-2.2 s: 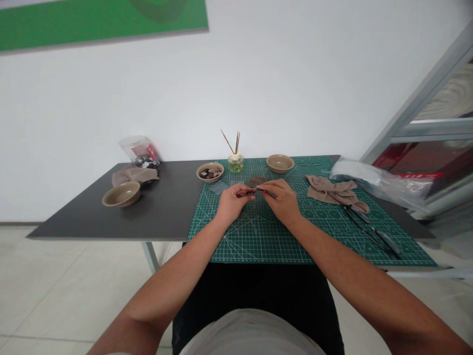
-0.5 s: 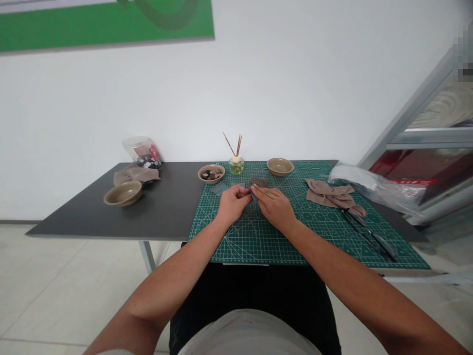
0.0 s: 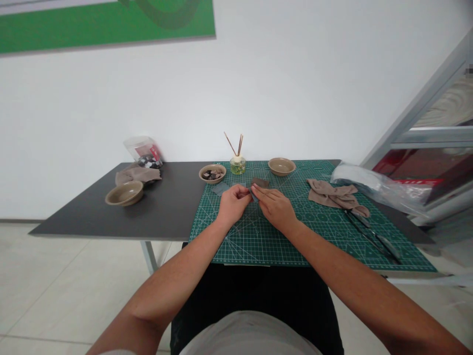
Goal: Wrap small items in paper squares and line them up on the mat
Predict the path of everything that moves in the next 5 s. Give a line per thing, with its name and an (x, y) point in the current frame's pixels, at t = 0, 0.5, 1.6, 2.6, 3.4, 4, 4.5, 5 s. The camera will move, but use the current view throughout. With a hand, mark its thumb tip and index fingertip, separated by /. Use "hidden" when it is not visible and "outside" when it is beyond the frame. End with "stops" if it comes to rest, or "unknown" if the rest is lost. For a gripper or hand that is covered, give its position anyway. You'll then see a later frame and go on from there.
gray paper square: (253, 194) (257, 194) (255, 195) (258, 194) (255, 193) (256, 195) (256, 195) (266, 192)
right hand: (261, 198)/(249, 188) (261, 197)/(251, 187) (260, 198)/(251, 188) (262, 198)/(253, 186) (262, 198)/(252, 188) (257, 197)/(254, 194) (256, 199)/(254, 198) (262, 192)/(260, 191)

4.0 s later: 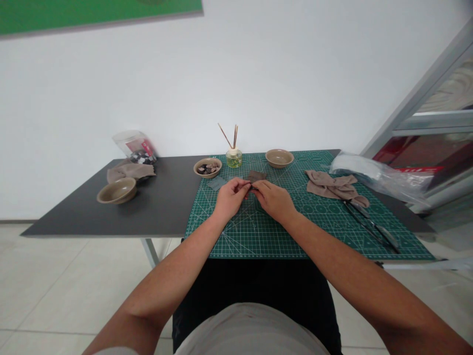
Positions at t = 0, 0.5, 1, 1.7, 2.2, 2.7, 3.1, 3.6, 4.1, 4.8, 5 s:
gray paper square: (253, 188) (253, 188) (263, 185) (263, 187) (263, 188) (265, 189) (255, 206) (257, 209) (251, 208) stops
small dark stone: (248, 184) (249, 186) (246, 184) (249, 187) (249, 187) (250, 179) (250, 185) (251, 200) (245, 204) stops
left hand: (250, 185)/(251, 186) (249, 187)/(249, 189) (246, 184)/(249, 184) (255, 194)/(253, 192) (254, 195)/(250, 186) (245, 184)/(246, 179) (250, 191)/(251, 185) (256, 207)/(253, 205) (251, 211)/(250, 203) stops
right hand: (254, 191)/(251, 187) (252, 193)/(251, 192) (259, 185)/(256, 184) (255, 190)/(254, 185) (255, 191)/(254, 188) (257, 187)/(259, 179) (255, 189)/(254, 182) (257, 198)/(259, 199) (251, 206)/(249, 206) stops

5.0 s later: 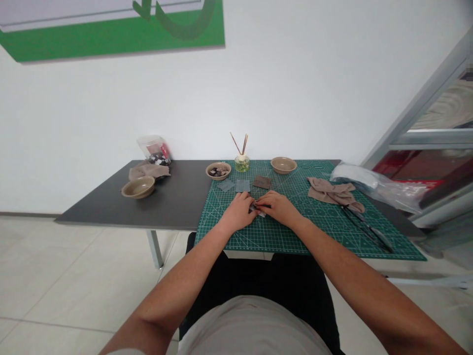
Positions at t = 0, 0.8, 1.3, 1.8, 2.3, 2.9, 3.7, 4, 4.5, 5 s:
left hand: (259, 212)/(256, 206) (257, 209)/(260, 197) (259, 211)/(260, 199) stops

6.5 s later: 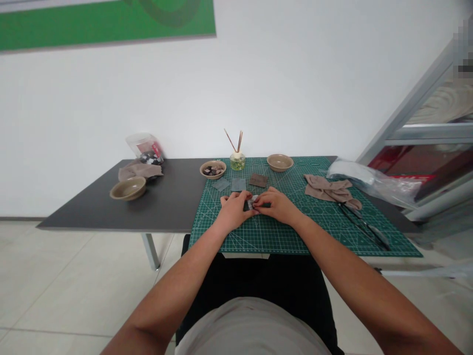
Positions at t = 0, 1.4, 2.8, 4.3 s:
gray paper square: (253, 204) (254, 204) (257, 198) (255, 193)
small dark stone: (246, 204) (246, 205) (241, 199) (247, 192)
left hand: (258, 210)/(252, 198) (257, 210)/(253, 199) (244, 201)/(247, 196) (251, 195)/(252, 194)
right hand: (255, 209)/(256, 210) (255, 206)/(255, 208) (260, 204)/(263, 197) (258, 198)/(248, 190)

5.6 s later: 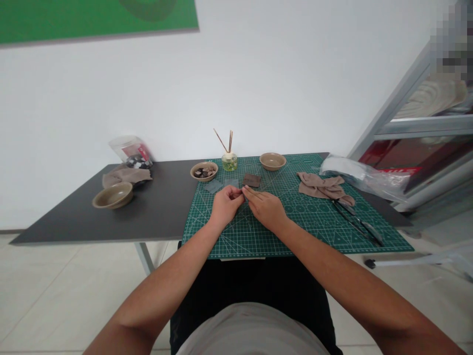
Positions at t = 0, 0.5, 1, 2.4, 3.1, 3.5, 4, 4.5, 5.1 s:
gray paper square: (246, 193) (250, 192) (249, 193) (248, 195) (248, 195) (257, 190) (256, 193) (254, 196) (254, 197)
right hand: (251, 199)/(241, 189) (254, 195)/(248, 184) (252, 196)/(246, 186) (252, 198)/(244, 188) (251, 199)/(245, 187) (258, 189)/(252, 186) (254, 192)/(248, 191) (251, 196)/(248, 194) (250, 198)/(249, 196)

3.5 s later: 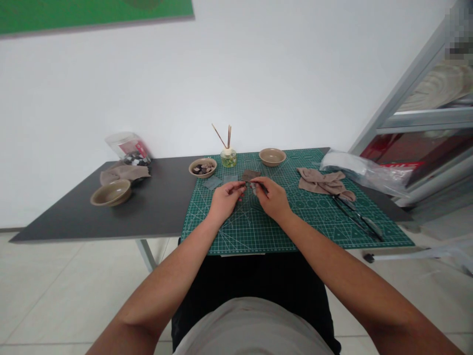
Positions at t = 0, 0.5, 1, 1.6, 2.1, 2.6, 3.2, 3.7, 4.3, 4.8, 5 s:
right hand: (258, 186)/(251, 182) (253, 188)/(247, 187) (250, 193)/(247, 191) (249, 194)/(248, 193) (249, 195)/(248, 194) (248, 195)/(248, 194) (252, 191)/(250, 188) (251, 194)/(249, 192) stops

